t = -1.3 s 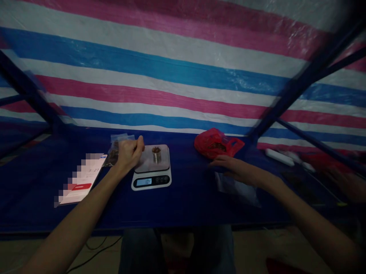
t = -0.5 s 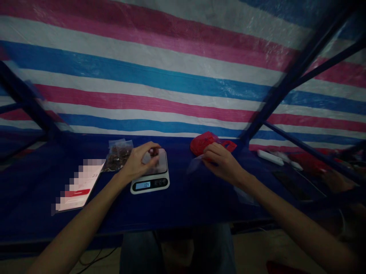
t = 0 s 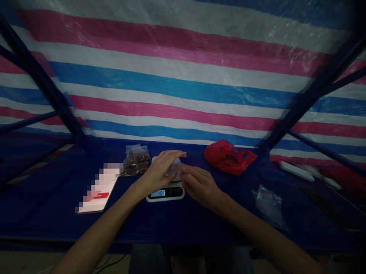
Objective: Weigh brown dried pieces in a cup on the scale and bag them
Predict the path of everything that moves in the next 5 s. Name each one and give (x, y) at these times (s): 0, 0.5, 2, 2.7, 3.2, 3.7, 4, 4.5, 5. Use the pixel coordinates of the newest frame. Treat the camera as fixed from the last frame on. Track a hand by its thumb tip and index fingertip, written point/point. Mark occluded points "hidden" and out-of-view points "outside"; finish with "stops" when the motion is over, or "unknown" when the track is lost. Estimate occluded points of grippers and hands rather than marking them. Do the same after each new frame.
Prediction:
small clear plastic cup: hidden hidden (176, 162) (193, 153) (207, 167) hidden hidden hidden hidden
small clear zip bag: (177, 169) hidden (171, 171) (174, 175) (192, 170) (206, 179) (207, 176) (206, 179) (210, 188)
left hand: (178, 170)/(188, 156) (169, 168)/(177, 163) (170, 164)/(170, 159) (179, 160)/(176, 157) (194, 157)/(189, 158) (197, 164)/(195, 169) (196, 163)/(196, 169) (197, 164)/(195, 168) (203, 171)/(199, 175)
right hand: (186, 178)/(178, 179) (179, 178)/(165, 176) (174, 167)/(176, 158) (194, 153)/(190, 140) (205, 162)/(204, 159) (207, 163)/(205, 171) (206, 163)/(204, 170) (205, 165)/(204, 170) (203, 169)/(202, 173)

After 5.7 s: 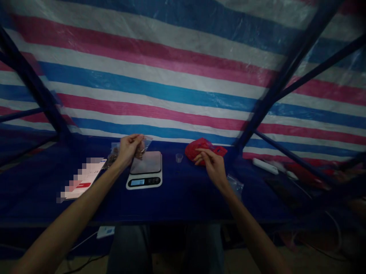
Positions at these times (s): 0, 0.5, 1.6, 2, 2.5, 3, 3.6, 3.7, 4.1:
small clear zip bag: (141, 148) (129, 149) (123, 149) stops
red plastic bag of dried pieces: (203, 151) (203, 151) (202, 155) (200, 154) (203, 155) (204, 143) (200, 150) (200, 150) hidden
left hand: (144, 136)/(144, 141) (128, 145)/(126, 136) (182, 169)/(187, 157) (189, 150)/(191, 149) (190, 147)/(192, 149) (188, 122)/(191, 124) (179, 130)/(182, 135) (176, 130)/(179, 135) (147, 140)/(149, 145)
right hand: (202, 152)/(196, 151) (221, 195)/(215, 183) (208, 155)/(203, 156) (209, 153)/(201, 151) (225, 149)/(224, 151) (228, 131)/(227, 135) (204, 149)/(201, 151) unknown

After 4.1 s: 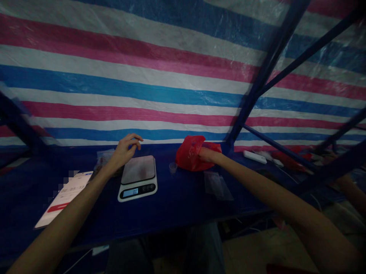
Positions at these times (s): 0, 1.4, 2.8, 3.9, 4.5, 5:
handful of brown dried pieces: hidden (176, 143) (171, 165) stops
left hand: (136, 145)/(139, 151) (134, 156)/(138, 159) stops

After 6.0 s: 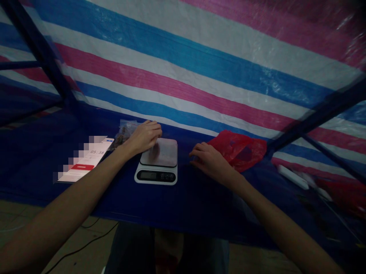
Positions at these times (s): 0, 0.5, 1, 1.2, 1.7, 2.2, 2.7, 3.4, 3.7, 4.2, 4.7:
red plastic bag of dried pieces: (238, 150) (238, 150) (238, 150) (230, 153) (227, 153) (230, 150) stops
right hand: (193, 160)/(191, 159) (198, 155)/(198, 155) (241, 151)/(230, 151) (232, 155)/(226, 156) (225, 148)/(220, 147) (232, 142)/(226, 139) (199, 159)/(194, 159) (203, 160)/(198, 161) (204, 157)/(196, 156) (198, 197)/(199, 191) (203, 158)/(201, 158)

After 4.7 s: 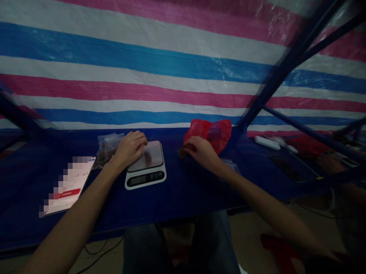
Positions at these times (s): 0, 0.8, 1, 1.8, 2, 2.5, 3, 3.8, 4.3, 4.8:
small clear plastic cup: (181, 154) (181, 154) (181, 154) (181, 154) (181, 154) (181, 154) (181, 154) (181, 155) (172, 152) (172, 154)
handful of brown dried pieces: (181, 152) (181, 152) (181, 152) (181, 152) (181, 152) (181, 152) (181, 152) (181, 153) (172, 150) (172, 151)
left hand: (143, 143)/(146, 148) (143, 143)/(146, 148) (142, 144)/(146, 148) (155, 149)/(163, 149) (151, 146)/(160, 145) (142, 140)/(150, 140) (134, 133)/(141, 132) (132, 131)/(136, 131) (143, 133)/(148, 132) (136, 129)/(138, 126)
right hand: (185, 150)/(184, 151) (181, 150)/(178, 151) (181, 150)/(178, 150) (204, 149)/(203, 153) (194, 148)/(189, 148) (176, 178)/(163, 176) (176, 174)/(161, 173) (182, 160)/(180, 140) (174, 155)/(171, 133) (198, 139)/(195, 132)

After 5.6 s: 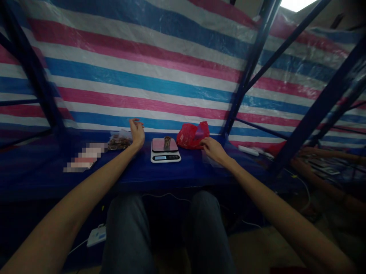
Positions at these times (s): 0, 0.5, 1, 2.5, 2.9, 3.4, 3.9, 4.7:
small clear zip bag: hidden (213, 158) (203, 153) (208, 159) (202, 157) (170, 133) (168, 134) (168, 136)
left hand: (140, 122)/(139, 121) (144, 126)/(143, 122) (144, 126)/(143, 122) (151, 130)/(150, 125) (155, 129)/(155, 125) (167, 128)/(168, 130) (164, 131)/(166, 130) (165, 135)/(170, 131)
right hand: (205, 146)/(199, 146) (207, 153)/(204, 150) (193, 143)/(191, 144) (200, 152)/(199, 150) (196, 150)/(199, 151) (168, 125)/(172, 126) (170, 130)/(171, 128) (171, 132)/(173, 132)

